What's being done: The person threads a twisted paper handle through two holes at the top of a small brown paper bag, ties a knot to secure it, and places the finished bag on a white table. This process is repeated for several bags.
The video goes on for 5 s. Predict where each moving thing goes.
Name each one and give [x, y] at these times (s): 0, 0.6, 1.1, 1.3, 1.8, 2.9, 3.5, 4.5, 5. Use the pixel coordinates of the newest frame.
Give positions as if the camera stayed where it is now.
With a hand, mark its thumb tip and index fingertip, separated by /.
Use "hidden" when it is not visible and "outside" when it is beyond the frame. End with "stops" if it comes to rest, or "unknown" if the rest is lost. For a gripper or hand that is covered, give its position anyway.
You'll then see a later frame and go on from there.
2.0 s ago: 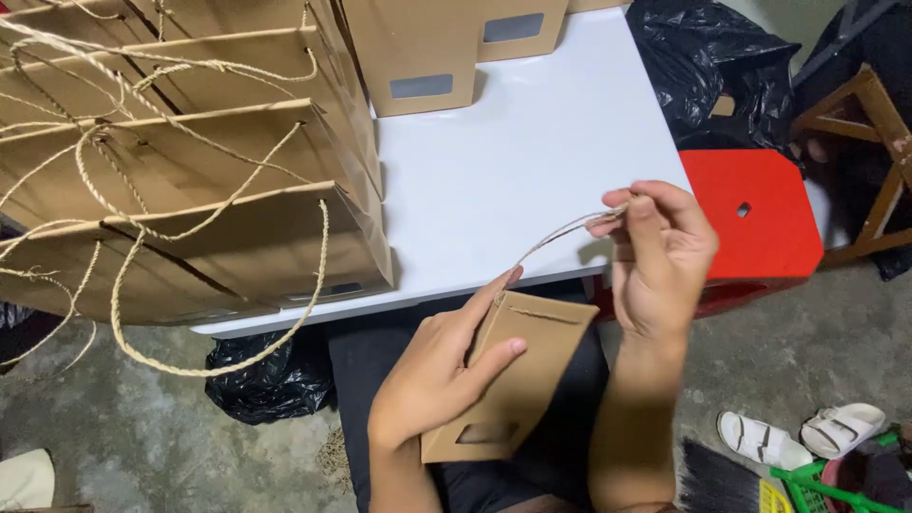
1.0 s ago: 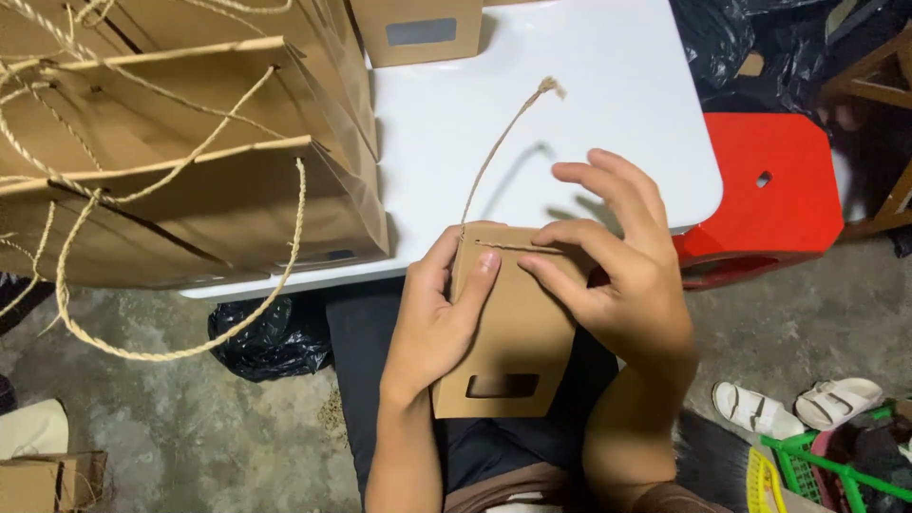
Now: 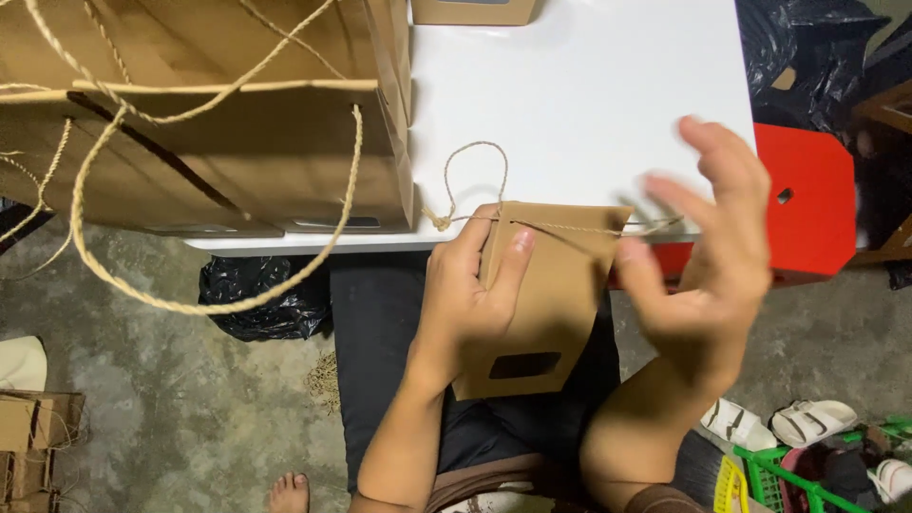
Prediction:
small brown paper bag with window and twisted handle: [542, 299] [533, 302] [549, 297] [555, 300] [560, 296] [562, 320] [553, 321] [534, 319] [512, 310]
left hand: [523, 237]/[520, 215] [527, 244]/[514, 214] [538, 242]/[496, 175] [549, 249]/[523, 237] [556, 250]/[535, 230] [557, 294]/[542, 276] [547, 287]/[527, 272] [524, 309]/[502, 289] [506, 283]/[490, 269]
right hand: [636, 237]/[645, 185] [625, 206]/[629, 215] [654, 179]/[647, 197] [662, 179]/[660, 196] [674, 285]/[672, 272] [610, 263]/[604, 286] [632, 244]/[623, 272] [756, 182]/[731, 202] [795, 182]/[766, 189]

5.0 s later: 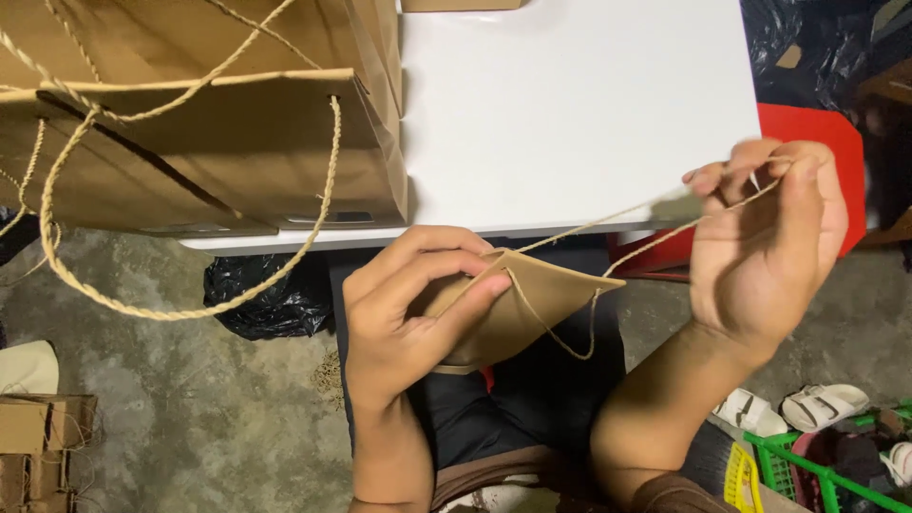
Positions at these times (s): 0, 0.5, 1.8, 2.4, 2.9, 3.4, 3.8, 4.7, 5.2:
small brown paper bag with window and twisted handle: [513, 306] [510, 297] [535, 316] [635, 307] [621, 9] [589, 4] [570, 4] outside outside
left hand: [505, 280]/[489, 266] [501, 254]/[484, 251] [507, 235]/[484, 230] [598, 247]/[541, 149] [563, 107]/[456, 41] [525, 102]/[442, 49] [513, 96]/[438, 48] [530, 116]/[468, 80] [534, 116]/[481, 82]
right hand: [804, 166]/[773, 175] [533, 306]/[583, 207] unknown

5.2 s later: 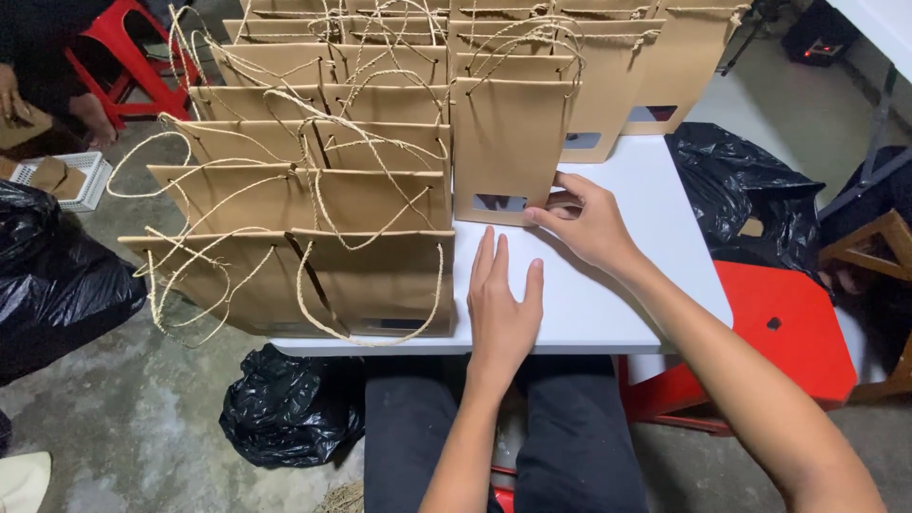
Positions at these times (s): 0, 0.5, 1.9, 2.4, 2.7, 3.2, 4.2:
small brown paper bag with window and twisted handle: [509, 152] [526, 165] stops
small brown paper bag with window and twisted handle: [607, 91] [607, 91] [831, 203] [595, 323] [607, 327] [570, 359] [560, 358]
left hand: [540, 258]/[502, 235] [539, 260]/[506, 237] [547, 288]/[528, 244] [551, 336]/[501, 266] [549, 344]/[522, 273] [521, 321]/[513, 279] [519, 319]/[519, 280]
right hand: [524, 216]/[538, 177] [566, 212]/[572, 166] [802, 250]/[839, 230] [649, 314]/[663, 282] [639, 300]/[663, 263] [580, 314]/[585, 303] [584, 322]/[584, 316]

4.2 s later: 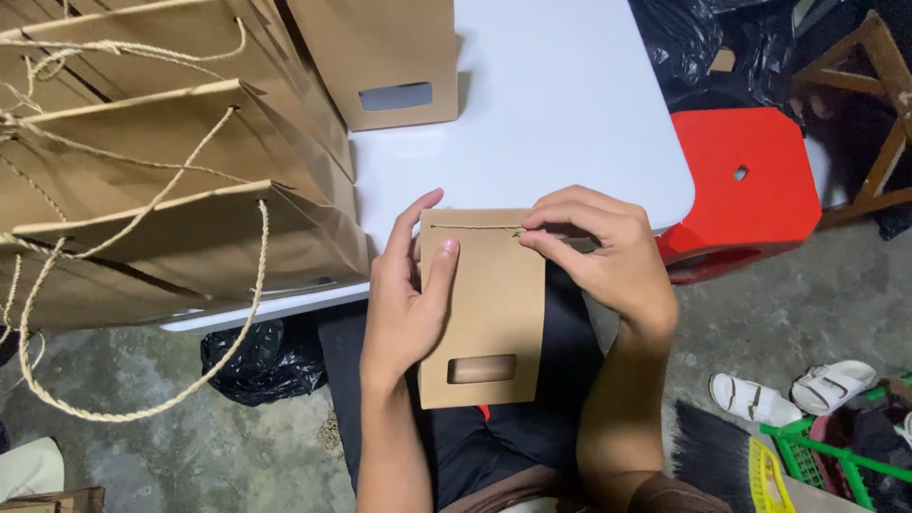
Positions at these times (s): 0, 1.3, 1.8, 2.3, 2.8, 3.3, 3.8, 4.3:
small brown paper bag with window and twisted handle: [482, 306] [485, 301] [487, 300] [492, 316] [494, 313] [494, 317] [497, 322] [479, 322]
left hand: [448, 247]/[443, 196] [439, 244]/[439, 204] [438, 242]/[436, 204] [467, 270]/[464, 218] [473, 266]/[475, 244] [477, 257]/[475, 210] [462, 256]/[452, 204] [461, 261]/[442, 207]
right hand: [526, 234]/[524, 227] [511, 203]/[520, 198] [529, 201]/[519, 203] [594, 164]/[589, 161] [554, 228]/[573, 207] [515, 263]/[526, 273] [604, 260]/[591, 241] [507, 260]/[517, 278]

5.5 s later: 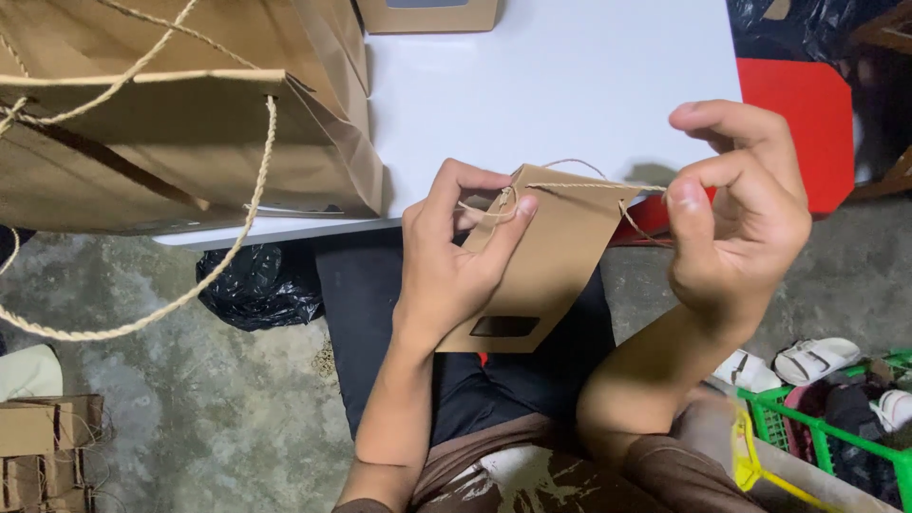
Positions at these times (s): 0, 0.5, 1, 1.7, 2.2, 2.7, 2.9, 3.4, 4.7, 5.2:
small brown paper bag with window and twisted handle: [539, 261] [547, 268] [563, 278] [569, 249] [571, 245] [515, 245] [509, 230] [528, 243] [481, 293] [495, 299]
left hand: [527, 204]/[507, 190] [535, 224]/[514, 216] [536, 275]/[534, 259] [536, 278]/[515, 263] [536, 274]/[539, 257] [501, 226]/[485, 196] [517, 226]/[499, 212] [523, 231]/[523, 220] [497, 228]/[476, 205] [524, 244]/[478, 252]
right hand: [687, 174]/[669, 199] [801, 193]/[720, 216] [596, 232]/[590, 257] [780, 150]/[738, 181] [827, 138]/[790, 152] [822, 188]/[698, 145] [616, 252]/[617, 212] [745, 206]/[682, 253] [656, 152]/[606, 102] [608, 114]/[594, 63]

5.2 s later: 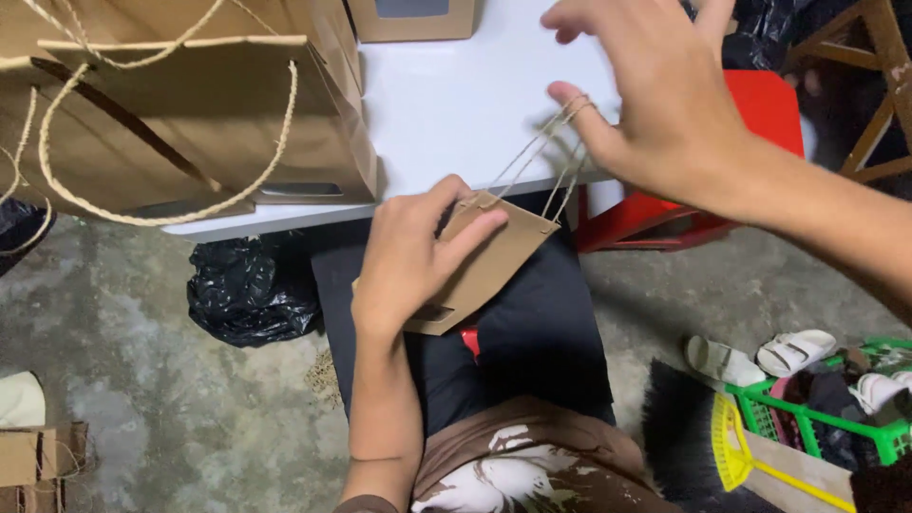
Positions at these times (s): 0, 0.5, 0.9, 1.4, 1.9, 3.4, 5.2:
small brown paper bag with window and twisted handle: [477, 264] [514, 267] [517, 289] [534, 270] [523, 244] outside outside
left hand: [500, 211]/[460, 223] [526, 223]/[482, 225] [487, 233]/[494, 231] [513, 234]/[518, 232] [476, 203]/[499, 204] [65, 264]/outside [112, 261]/[87, 270]
right hand: [566, 93]/[550, 49] [633, 115]/[606, 168] [620, 180]/[620, 221] [619, 138]/[625, 185] [740, 133]/outside [455, 34]/outside unknown

